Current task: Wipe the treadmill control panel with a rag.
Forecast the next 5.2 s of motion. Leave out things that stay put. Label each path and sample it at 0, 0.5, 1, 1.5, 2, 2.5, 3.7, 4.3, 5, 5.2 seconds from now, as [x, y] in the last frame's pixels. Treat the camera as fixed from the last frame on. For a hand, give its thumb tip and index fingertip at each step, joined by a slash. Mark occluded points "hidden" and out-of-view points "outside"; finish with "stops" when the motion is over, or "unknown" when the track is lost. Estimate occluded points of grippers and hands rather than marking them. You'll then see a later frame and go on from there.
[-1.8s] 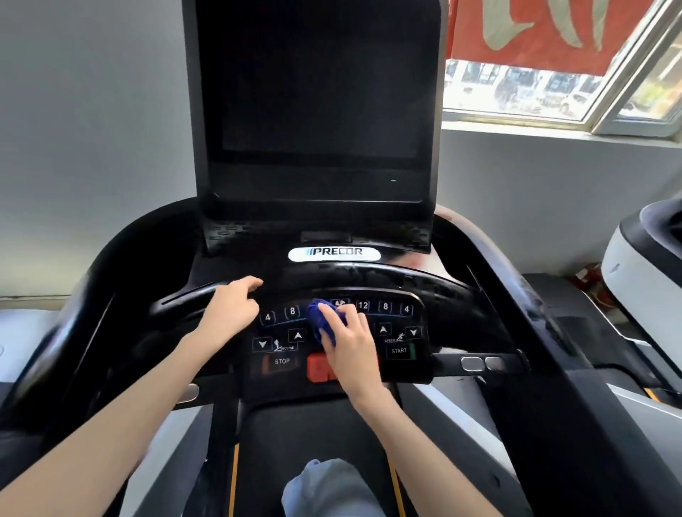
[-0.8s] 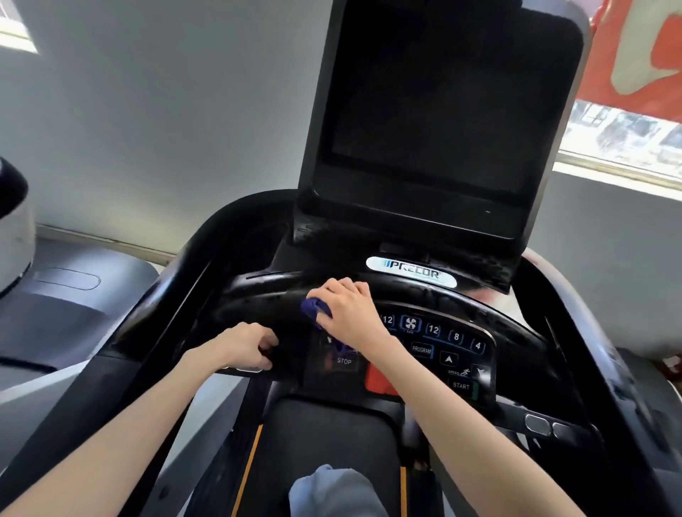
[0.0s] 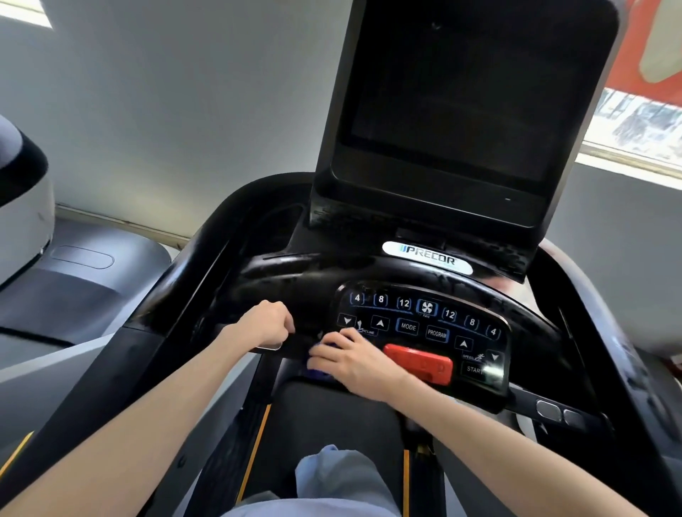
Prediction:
blue cleaning rag: [319, 371] [332, 320] [387, 291] [410, 274] [417, 257] [419, 253] [408, 253] [401, 255] [417, 287] [402, 290]
left hand: [272, 331]/[293, 328] [281, 327]/[298, 329] [311, 284]/[326, 281] [415, 258]/[412, 232] [409, 290]/[415, 230] [402, 269]/[411, 237] [361, 221]/[390, 219] [410, 210]/[422, 214] [395, 278]/[405, 259] [388, 280]/[387, 259]
right hand: [329, 368]/[309, 364] [344, 328]/[331, 312] [389, 282]/[395, 269] [412, 249]/[419, 248] [430, 228]/[435, 233] [440, 230]/[435, 228] [477, 200]/[463, 210] [438, 239]/[415, 221] [452, 280]/[436, 274] [432, 288]/[420, 260]

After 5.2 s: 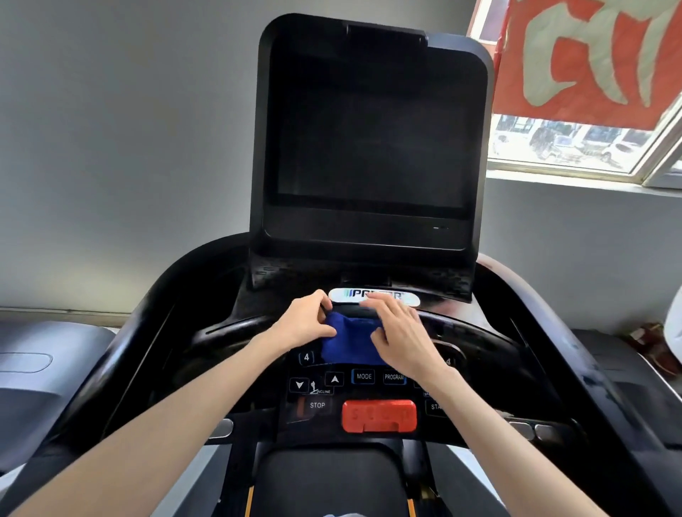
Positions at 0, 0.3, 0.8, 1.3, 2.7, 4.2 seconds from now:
blue cleaning rag: [350, 339] [342, 327] [347, 360] [383, 378] [330, 354] [285, 361]
left hand: [334, 331]/[330, 310] [278, 329]/[295, 333] [241, 341]/[265, 344] [263, 335]/[284, 334] [235, 364]/[254, 360] [209, 366]/[226, 352]
right hand: [377, 332]/[361, 305] [351, 320]/[357, 326] [323, 325]/[314, 313] [367, 327]/[370, 337] [304, 335]/[310, 337] [282, 359]/[279, 349]

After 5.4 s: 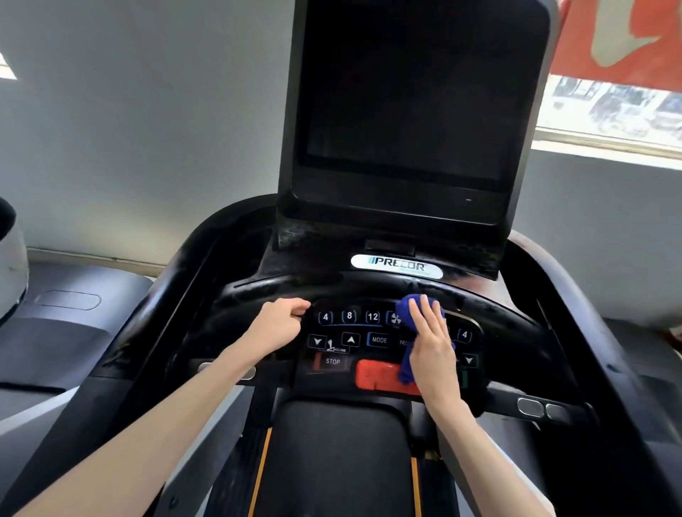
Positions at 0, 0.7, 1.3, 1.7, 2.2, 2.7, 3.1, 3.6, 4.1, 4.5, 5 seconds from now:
blue cleaning rag: [411, 320] [334, 315] [395, 319] [338, 311] [332, 331] [410, 358] [467, 372] [432, 353] [430, 318] [349, 315] [310, 365]
left hand: [282, 323]/[307, 304] [282, 336]/[302, 300] [305, 325]/[322, 289] [292, 334]/[308, 298] [282, 347]/[294, 315] [298, 358]/[301, 310] [296, 351]/[296, 312] [290, 354]/[298, 308] [290, 346]/[299, 309] [275, 352]/[302, 316] [267, 343]/[281, 318]
right hand: [426, 343]/[418, 301] [348, 356]/[317, 313] [405, 366]/[387, 314] [338, 341]/[320, 305] [341, 373]/[319, 334] [417, 400]/[392, 360] [484, 413]/[457, 370] [429, 381]/[426, 347] [425, 339]/[428, 304] [327, 343]/[341, 304] [323, 399]/[292, 372]

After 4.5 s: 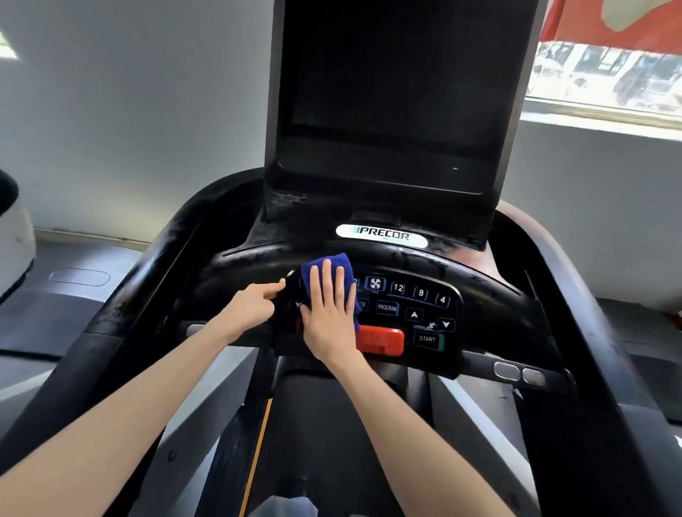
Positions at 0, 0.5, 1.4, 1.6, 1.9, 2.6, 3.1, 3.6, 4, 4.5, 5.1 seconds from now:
blue cleaning rag: [328, 279] [290, 327] [353, 317] [383, 324] [440, 346] [474, 356] [548, 373] [548, 372] [475, 345] [484, 347] [483, 353]
left hand: [255, 312]/[284, 281] [248, 304]/[263, 282] [299, 323]/[322, 301] [306, 308]/[333, 302] [356, 318]/[379, 327] [366, 383]/[382, 348] [380, 343]/[390, 323] [382, 343]/[392, 320] [382, 340]/[394, 319] [380, 343]/[392, 326] [387, 342]/[394, 326]
right hand: [306, 305]/[321, 269] [302, 358]/[273, 333] [367, 349]/[337, 313] [401, 363]/[372, 322] [450, 382]/[434, 335] [478, 396]/[476, 339] [543, 405]/[552, 365] [543, 412]/[553, 368] [490, 353]/[481, 326] [497, 349]/[493, 363] [478, 348]/[468, 352]

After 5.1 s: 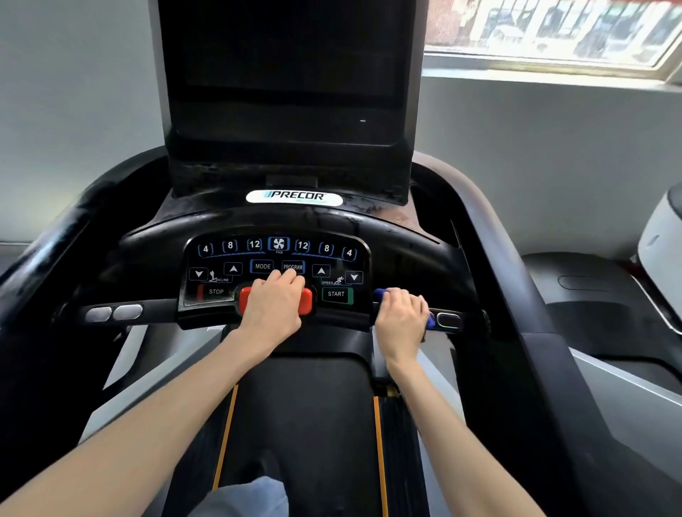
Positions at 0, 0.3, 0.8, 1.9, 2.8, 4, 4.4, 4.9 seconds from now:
blue cleaning rag: [396, 303] [421, 306] [430, 389] [390, 291] [364, 326] [138, 311] [92, 316] [80, 320]
left hand: [290, 301]/[299, 285] [279, 319]/[289, 303] [283, 321]/[291, 304] [284, 316]/[299, 281] [250, 316]/[276, 275] [22, 354]/outside outside outside
right hand: [390, 298]/[384, 304] [437, 336]/[422, 299] [448, 396]/[436, 362] [413, 289]/[400, 264] [369, 350]/[347, 337] [137, 318]/[128, 310] [66, 327]/[49, 320] [70, 298]/[71, 290]

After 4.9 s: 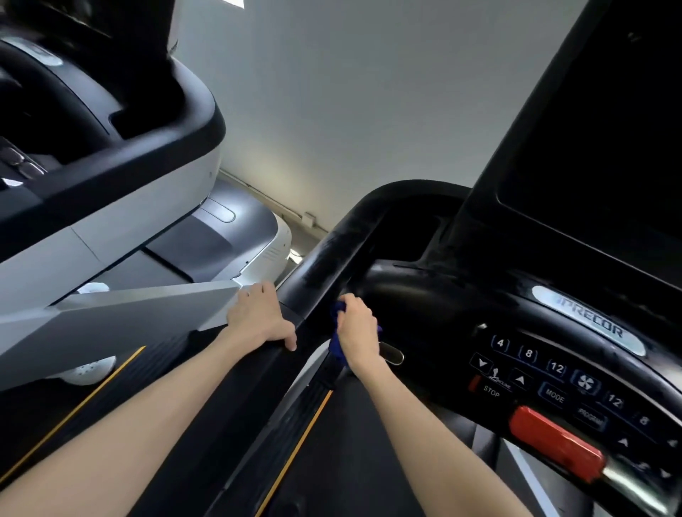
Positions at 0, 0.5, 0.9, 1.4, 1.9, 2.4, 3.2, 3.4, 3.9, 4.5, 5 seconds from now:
blue cleaning rag: [341, 333] [373, 332] [377, 345] [379, 277] [382, 296] [376, 283] [400, 328] [402, 317] [414, 303] [391, 275] [474, 315]
left hand: [295, 346]/[270, 299] [292, 347]/[271, 299] [310, 332]/[276, 284] [312, 327]/[285, 278] [307, 325]/[302, 263] [351, 336]/[360, 318] [348, 346]/[352, 335] [345, 347]/[352, 335] [344, 348]/[352, 334] [358, 317]/[371, 310] [446, 294]/[452, 293]
right hand: [344, 310]/[342, 299] [332, 327]/[339, 318] [379, 329]/[379, 323] [375, 294]/[360, 263] [382, 327]/[376, 334] [384, 315]/[372, 321] [416, 338]/[405, 353] [418, 327]/[406, 342] [435, 305]/[416, 317] [398, 285]/[381, 267] [488, 310]/[472, 308]

